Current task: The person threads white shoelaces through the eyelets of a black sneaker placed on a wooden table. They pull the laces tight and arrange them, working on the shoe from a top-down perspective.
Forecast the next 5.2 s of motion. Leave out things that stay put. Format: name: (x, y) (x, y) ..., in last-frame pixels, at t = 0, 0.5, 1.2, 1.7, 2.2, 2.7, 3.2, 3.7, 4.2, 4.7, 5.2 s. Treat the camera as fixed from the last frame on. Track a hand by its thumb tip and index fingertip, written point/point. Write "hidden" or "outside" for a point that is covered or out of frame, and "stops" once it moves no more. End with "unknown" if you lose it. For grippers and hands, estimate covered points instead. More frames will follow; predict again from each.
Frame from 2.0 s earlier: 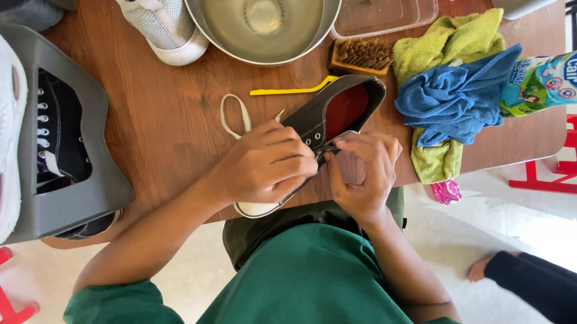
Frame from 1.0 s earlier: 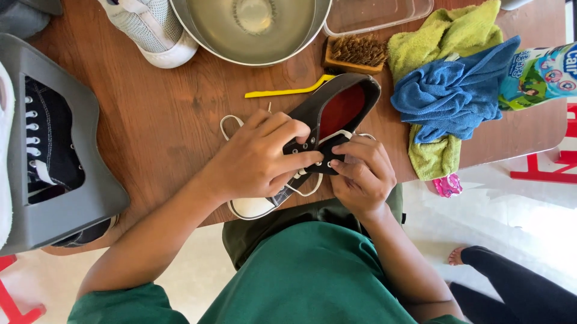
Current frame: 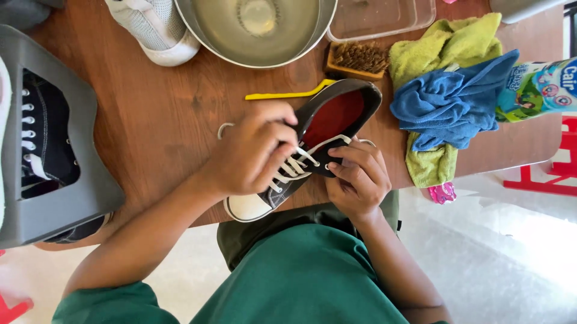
white shoelace: (294, 162) (312, 164) (296, 196) (285, 161) (297, 171) (297, 161) (273, 152) (278, 175) (255, 144) (258, 144) (269, 149)
left hand: (293, 147)/(299, 144) (313, 162)/(311, 161) (309, 168)/(323, 160) (233, 111)/(245, 114) (312, 157)/(308, 155) (292, 147)/(302, 138) (260, 115)/(257, 115) (305, 179)/(297, 173) (300, 176)/(306, 176) (300, 179)/(291, 188) (310, 191)/(281, 183)
right hand: (329, 153)/(331, 170) (332, 154)/(330, 170) (337, 161)/(333, 176) (335, 157)/(330, 170) (334, 154)/(329, 166) (338, 151)/(339, 169) (337, 156)/(337, 168) (324, 168)/(320, 167) (321, 172)/(321, 167) (315, 164)/(317, 169) (312, 166)/(320, 169)

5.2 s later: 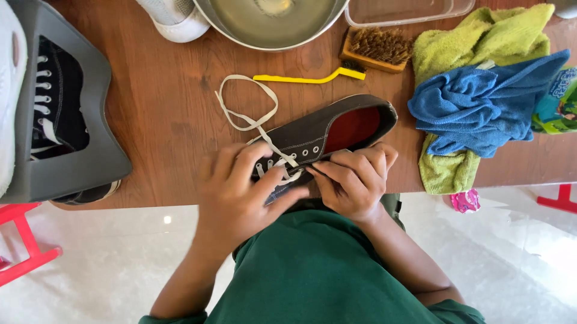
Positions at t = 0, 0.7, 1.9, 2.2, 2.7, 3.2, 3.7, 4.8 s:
black sneaker with red insole: (311, 149) (316, 151) (308, 159) (306, 157) (301, 156) (303, 150) (305, 156) (306, 165)
white shoelace: (268, 140) (281, 148) (282, 172) (264, 157) (256, 131) (254, 141) (296, 174) (329, 228)
left hand: (306, 187)/(276, 175) (297, 202)/(287, 192) (293, 152)/(282, 155) (303, 203)/(295, 202) (289, 157)/(283, 162) (278, 192)/(282, 190) (290, 164)/(293, 149) (302, 158)/(312, 158)
right hand: (312, 162)/(320, 165) (319, 157)/(319, 166) (326, 188)/(326, 194) (318, 160)/(323, 170) (311, 168)/(306, 155) (294, 172)/(283, 157) (355, 242)/(354, 241) (379, 263)/(351, 256)

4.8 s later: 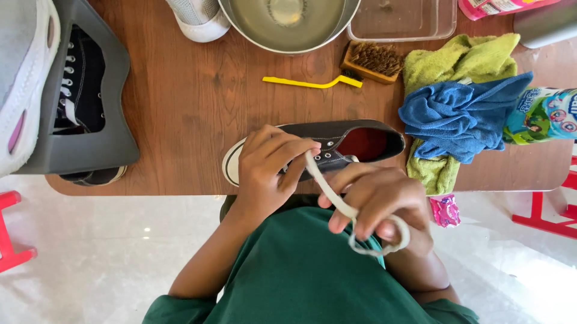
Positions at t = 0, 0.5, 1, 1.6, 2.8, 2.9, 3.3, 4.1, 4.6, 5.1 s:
white shoelace: (338, 200) (287, 190) (303, 171) (298, 170) (298, 156) (298, 159) (301, 160) (308, 154) (297, 159) (308, 173)
left hand: (311, 147)/(320, 147) (284, 215)/(272, 218) (300, 189)/(302, 160) (306, 170)/(299, 171) (305, 172)/(292, 157) (304, 172)/(295, 160) (296, 163)/(299, 158) (326, 149)/(306, 154) (294, 133)/(293, 141) (296, 155)/(308, 161)
right hand: (382, 225)/(355, 225) (319, 167)/(315, 164) (349, 157)/(340, 175) (325, 166)/(314, 163) (317, 165)/(308, 155) (313, 165)/(312, 158) (311, 155)/(309, 158) (338, 151)/(344, 147) (343, 150)/(332, 162) (330, 166)/(330, 173)

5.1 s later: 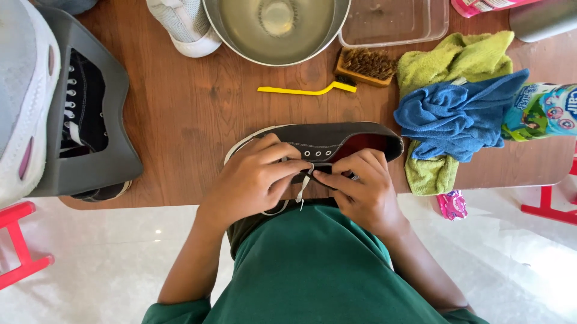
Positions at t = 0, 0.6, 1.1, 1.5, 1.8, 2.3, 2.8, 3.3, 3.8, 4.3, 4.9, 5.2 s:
white shoelace: (303, 182) (304, 158) (306, 151) (269, 136) (274, 145) (289, 146) (287, 144) (274, 131) (303, 139) (278, 130) (300, 133) (294, 121)
left hand: (291, 165)/(303, 170) (302, 146)/(303, 136) (315, 163)/(312, 166) (229, 126)/(241, 115) (283, 160)/(257, 106) (309, 163)/(303, 138) (293, 139)/(292, 142) (248, 112)/(220, 125) (304, 163)/(297, 165) (241, 118)/(241, 118) (307, 149)/(303, 150) (283, 115)/(272, 108)
right hand: (326, 173)/(326, 179) (314, 162)/(308, 170) (324, 155)/(313, 158) (308, 169)/(306, 158) (301, 167)/(294, 150) (307, 149)/(299, 148) (314, 162)/(318, 156) (312, 175)/(314, 168) (323, 170)/(309, 177) (323, 169)/(312, 179) (324, 170)/(308, 174) (323, 173)/(307, 175)

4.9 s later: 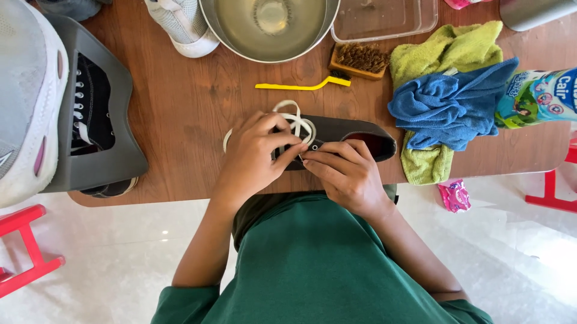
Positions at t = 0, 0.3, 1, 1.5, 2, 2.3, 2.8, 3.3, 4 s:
white shoelace: (296, 126) (288, 114) (276, 106) (277, 108) (276, 114) (282, 115) (275, 117) (265, 116) (271, 133)
left hand: (303, 141)/(299, 142) (278, 108)/(267, 102) (298, 149)/(287, 150) (292, 160)/(282, 164) (294, 156)/(282, 170) (305, 154)/(295, 163) (304, 184)/(310, 181) (276, 170)/(282, 157) (280, 162)/(283, 146)
right hand: (320, 160)/(304, 165) (318, 162)/(304, 166) (318, 166)/(324, 157) (314, 166)/(324, 168) (323, 161)/(336, 173) (319, 163)/(333, 171) (306, 159)/(317, 166) (288, 162)/(295, 162) (300, 179)/(301, 181)

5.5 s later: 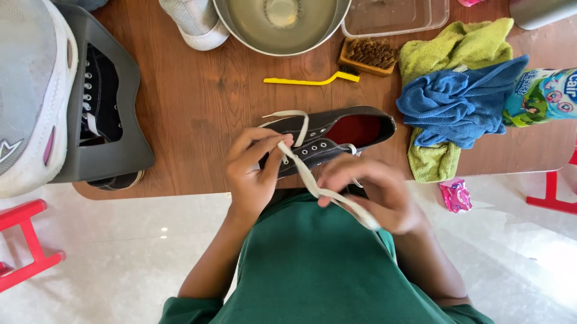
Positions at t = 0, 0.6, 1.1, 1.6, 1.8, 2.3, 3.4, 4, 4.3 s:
white shoelace: (308, 177) (299, 166) (373, 182) (342, 172) (323, 183) (316, 167) (316, 161) (272, 162) (267, 166)
left hand: (291, 139)/(294, 139) (279, 155)/(282, 134) (290, 151)/(292, 148) (294, 168)/(293, 149) (278, 163)/(294, 147) (293, 162)/(291, 166) (308, 169)/(285, 171) (292, 175)/(299, 173) (292, 188)/(282, 151)
right hand: (341, 199)/(329, 189) (310, 155)/(292, 157) (451, 199)/(442, 207) (359, 170)/(359, 124) (320, 167)/(330, 133) (330, 161)/(330, 174) (320, 149)/(306, 160) (314, 166)/(312, 151) (301, 154)/(293, 158)

